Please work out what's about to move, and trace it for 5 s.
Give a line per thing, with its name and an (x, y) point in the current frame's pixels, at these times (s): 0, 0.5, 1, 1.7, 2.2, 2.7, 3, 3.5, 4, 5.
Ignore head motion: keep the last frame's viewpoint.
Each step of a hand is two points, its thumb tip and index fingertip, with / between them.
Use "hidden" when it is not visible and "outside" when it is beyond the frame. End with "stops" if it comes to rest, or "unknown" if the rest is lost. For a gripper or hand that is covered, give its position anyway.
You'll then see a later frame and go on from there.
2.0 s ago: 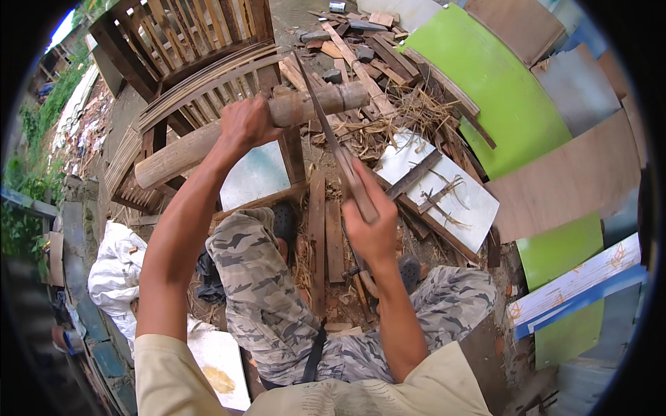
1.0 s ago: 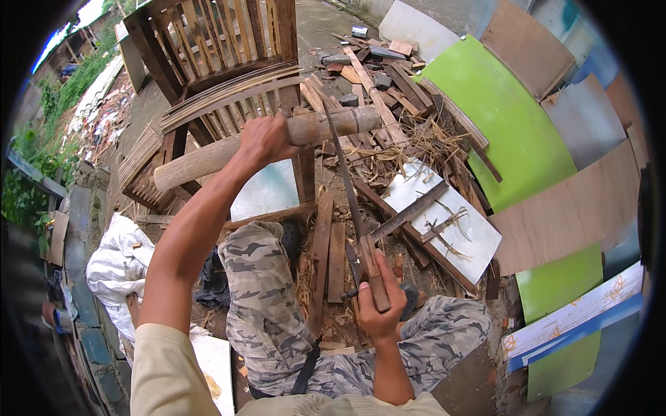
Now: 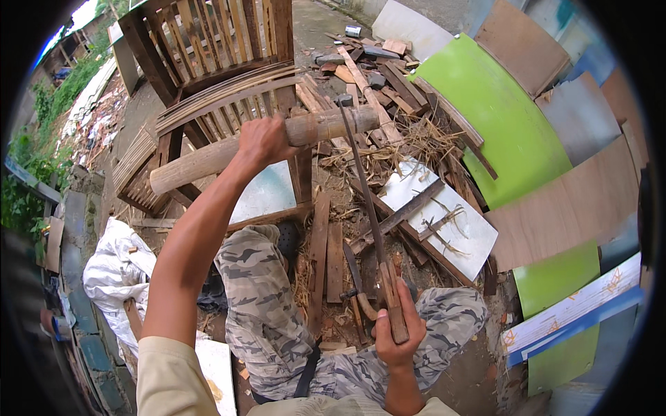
split bamboo piece: (260, 141) (260, 141) (261, 140) (257, 142) (260, 142) (261, 142) (259, 141) (259, 141) (261, 141) (253, 128)
hand saw with wooden handle: (377, 237) (361, 221) (357, 207) (359, 208) (362, 245) (355, 174) (349, 169) (338, 169) (335, 173) (347, 134)
left hand: (304, 144)/(275, 128) (300, 148)/(270, 131) (303, 144)/(272, 127) (303, 146)/(272, 129) (301, 147)/(274, 129) (301, 147)/(273, 127) (299, 147)/(269, 128) (298, 145)/(270, 128) (298, 150)/(271, 128) (302, 146)/(268, 109)
right hand: (384, 312)/(398, 278) (376, 295)/(386, 258) (371, 277)/(383, 234) (381, 278)/(393, 238) (375, 324)/(390, 294) (374, 240)/(385, 201) (362, 225)/(369, 187) (350, 229)/(359, 190) (345, 236)/(355, 199) (358, 176)/(368, 149)

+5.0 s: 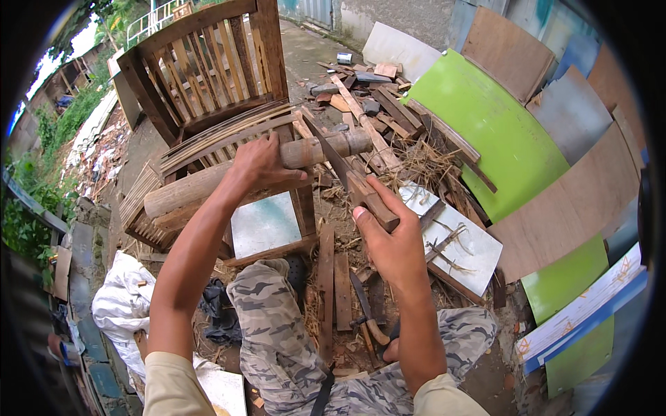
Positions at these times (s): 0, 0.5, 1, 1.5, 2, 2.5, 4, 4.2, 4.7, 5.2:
hand saw with wooden handle: (346, 172) (338, 179) (337, 186) (338, 188) (341, 192) (347, 218) (339, 191) (337, 196) (345, 224) (337, 203)
left hand: (304, 182)/(270, 147) (301, 149)/(266, 150) (294, 140)/(262, 142) (296, 143)/(269, 164) (299, 145)/(268, 171) (300, 142)/(270, 167) (301, 165)/(264, 162) stops
right hand: (358, 211)/(367, 183) (350, 228)/(359, 196) (347, 233)/(355, 200) (348, 237)/(355, 204) (354, 247)/(362, 212) (359, 275)/(367, 241) (350, 243)/(357, 211) (348, 258)/(359, 228) (360, 291)/(367, 259) (351, 273)/(360, 244)

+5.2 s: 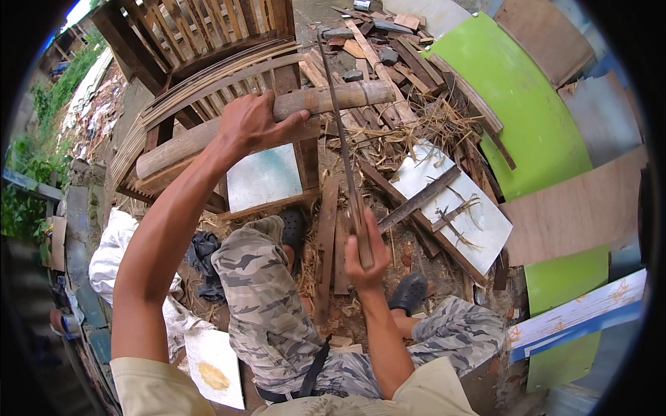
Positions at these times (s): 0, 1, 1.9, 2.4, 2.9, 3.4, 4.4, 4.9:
hand saw with wooden handle: (347, 161) (349, 209) (352, 161) (341, 115) (358, 205) (353, 149) (356, 206) (352, 177)
left hand: (308, 117)/(265, 112) (302, 110)/(262, 114) (302, 91)/(268, 114) stops
right hand: (356, 245)/(370, 213) (354, 283)/(367, 258) (370, 225)/(377, 206) (353, 164)/(360, 146) (373, 280)/(379, 262) (371, 202)/(377, 184) (369, 285)/(375, 268) (368, 242)/(372, 225)

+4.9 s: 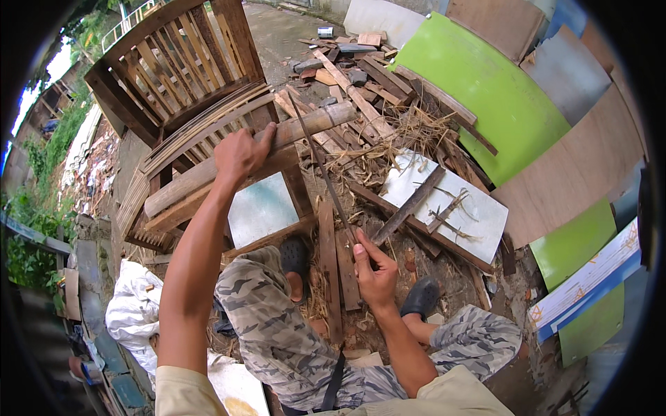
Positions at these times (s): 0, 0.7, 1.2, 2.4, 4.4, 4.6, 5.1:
split bamboo piece: (248, 153) (242, 153) (244, 153) (240, 154) (224, 173) (226, 165) (343, 202)
hand saw with wooden handle: (333, 194) (318, 156) (325, 158) (359, 218) (372, 240) (393, 259) (411, 252)
left hand: (274, 126)/(249, 146) (272, 125)/(251, 143) (270, 124)/(250, 147) (278, 136)/(248, 143) (292, 165)/(251, 150) (291, 157)/(252, 140) (388, 161)/(351, 182)
right hand: (358, 250)/(360, 234) (345, 218)/(349, 199) (347, 221)/(349, 208) (385, 298)/(391, 262) (388, 281)/(394, 265) (405, 288)/(412, 274) (420, 279)/(425, 268)

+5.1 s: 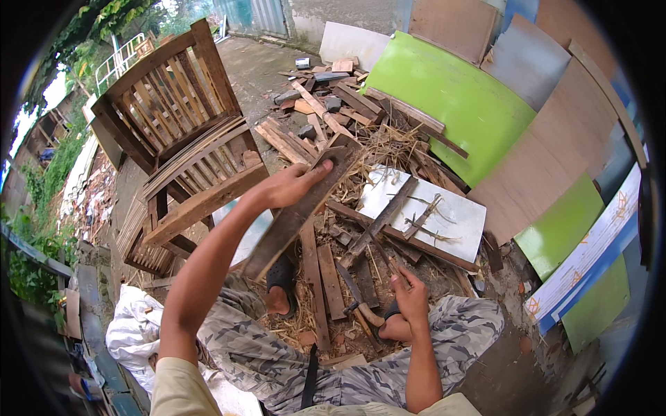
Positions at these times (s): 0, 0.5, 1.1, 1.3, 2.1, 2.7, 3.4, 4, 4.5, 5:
split bamboo piece: (302, 206) (381, 267) (437, 304) (437, 295) (438, 291) (426, 274) (365, 251) (318, 269) (317, 257) (319, 255)
hand saw with wooden handle: (384, 256) (418, 262) (360, 272) stops
machete with curved wooden handle: (354, 292) (354, 292) (354, 292) (354, 292) (354, 292) (354, 292) (354, 292) (354, 292) (357, 289) (350, 271)
left hand: (332, 166)/(311, 191) (400, 228)/(386, 248) (465, 273)/(460, 274) (465, 269)/(461, 263) (460, 250)/(454, 240) (426, 251)/(420, 242) (349, 251)/(343, 222) (310, 259)/(307, 254) (311, 250)/(309, 244) (311, 242)/(309, 239)
right hand: (393, 278)/(399, 269) (428, 285)/(432, 270) (472, 288)/(476, 283) (475, 283)/(471, 288) (473, 271)/(476, 273) (440, 257)/(445, 249) (371, 239)/(374, 233) (351, 289)/(357, 276) (365, 315)/(371, 301) (350, 283)/(357, 287)

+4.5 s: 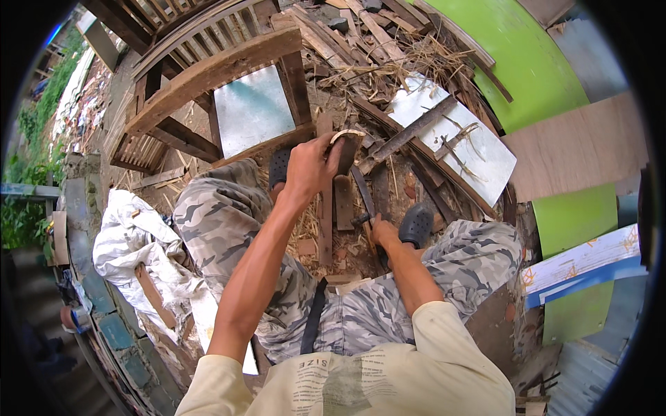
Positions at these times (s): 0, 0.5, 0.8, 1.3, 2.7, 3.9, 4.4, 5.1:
split bamboo piece: (346, 154) (347, 152) (349, 149) (353, 161) (359, 167) stops
machete with curved wooden handle: (367, 200) (370, 179) (399, 118) (365, 131) stops
left hand: (340, 143)/(337, 136) (341, 135)/(336, 130) (344, 134)/(340, 125) (356, 155)/(354, 143) (361, 168)/(360, 153) (360, 166)/(358, 155) (361, 168)/(357, 156) (356, 171)/(355, 157)
right hand: (371, 230)/(379, 216) (367, 192)/(372, 198) (392, 177)/(396, 179) (366, 203)/(375, 199) (364, 196)/(374, 191) stops

